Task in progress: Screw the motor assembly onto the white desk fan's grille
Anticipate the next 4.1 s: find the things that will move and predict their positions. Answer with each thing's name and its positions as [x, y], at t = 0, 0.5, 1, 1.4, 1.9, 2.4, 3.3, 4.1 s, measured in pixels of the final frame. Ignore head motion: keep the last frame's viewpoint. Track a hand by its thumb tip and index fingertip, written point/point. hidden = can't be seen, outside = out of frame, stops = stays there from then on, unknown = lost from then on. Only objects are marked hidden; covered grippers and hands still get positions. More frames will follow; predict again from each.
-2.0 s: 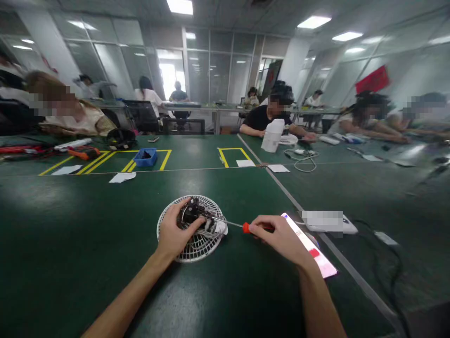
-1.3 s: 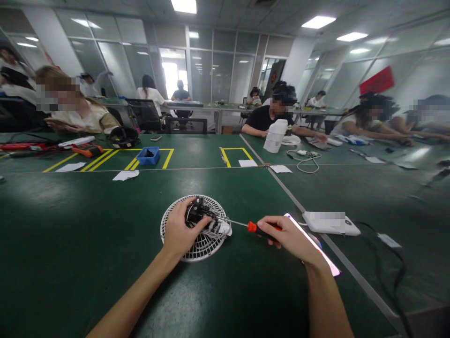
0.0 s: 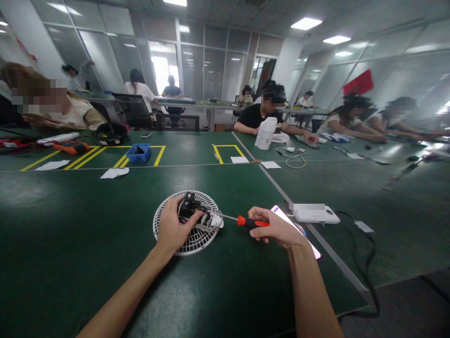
white fan grille with motor assembly: [187, 223] [187, 222] [185, 221] [176, 221] [175, 221] [177, 222] [177, 222] [182, 223]
red and black screwdriver: [243, 222] [242, 218] [238, 210] [225, 210] [227, 211] [231, 210] [230, 210] [238, 209]
left hand: [200, 210]/[185, 197] [199, 211]/[184, 197] [196, 209]/[181, 197] [185, 206]/[169, 195] [186, 208]/[170, 197] [189, 209]/[174, 198] [189, 208]/[174, 198] [196, 209]/[180, 200]
right hand: [248, 235]/[252, 221] [251, 228]/[253, 214] [250, 200]/[255, 197] [246, 208]/[250, 201] [249, 211]/[253, 200] [252, 206]/[257, 199] [250, 207]/[257, 196] [253, 198]/[257, 199]

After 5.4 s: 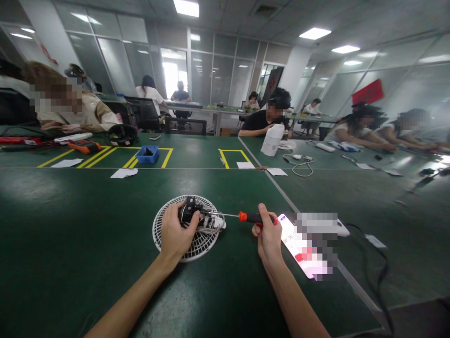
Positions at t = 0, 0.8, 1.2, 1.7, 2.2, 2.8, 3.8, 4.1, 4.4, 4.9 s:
right hand: [260, 202]/[263, 216] [266, 200]/[263, 216] [257, 208]/[262, 212] [257, 209]/[248, 209] [255, 210]/[249, 204] [255, 210]/[247, 207] [252, 227]/[252, 211] [254, 212]/[248, 212] [256, 224]/[256, 208] [258, 224]/[257, 208]

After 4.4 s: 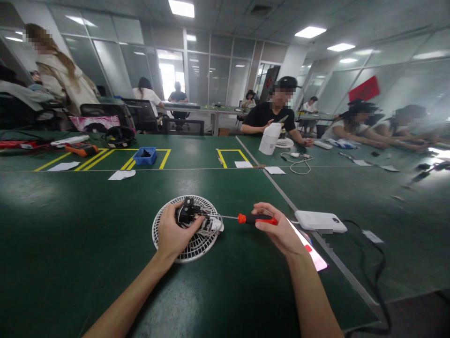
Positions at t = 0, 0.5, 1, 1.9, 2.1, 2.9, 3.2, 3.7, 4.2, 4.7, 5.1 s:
right hand: [254, 222]/[254, 207] [256, 222]/[255, 207] [257, 219]/[254, 207] [257, 206]/[249, 211] [255, 210]/[249, 214] [253, 209]/[249, 213] [255, 220]/[253, 209] [250, 211]/[245, 215] [251, 224]/[254, 211] [250, 220]/[252, 210] [251, 218]/[254, 208]

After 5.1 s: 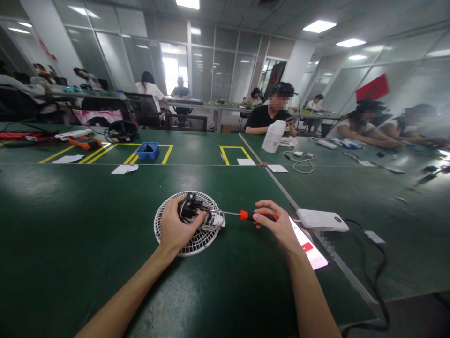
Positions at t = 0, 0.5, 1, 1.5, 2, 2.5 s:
red and black screwdriver: [245, 215] [250, 211] [266, 227] [257, 229] [247, 215] [248, 216]
right hand: [253, 215]/[256, 206] [259, 212]/[263, 202] [259, 200]/[255, 206] [246, 204]/[248, 204] [243, 218]/[245, 206] [242, 218]/[247, 207]

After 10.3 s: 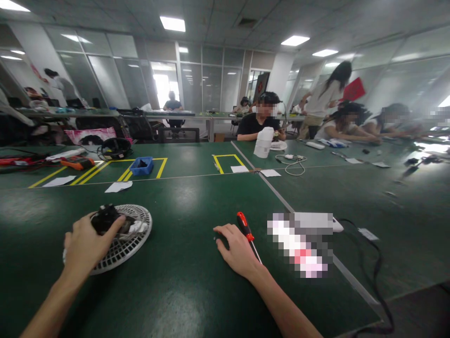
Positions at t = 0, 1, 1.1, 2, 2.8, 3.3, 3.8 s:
red and black screwdriver: [249, 236] [249, 236] [249, 236] [249, 236] [249, 236] [249, 236] [240, 221]
right hand: [220, 239]/[212, 231] [219, 240]/[217, 240] [221, 240]/[218, 241] [213, 250]/[218, 245] [208, 252]/[206, 249] [234, 231]/[230, 234] [236, 230]/[241, 209]

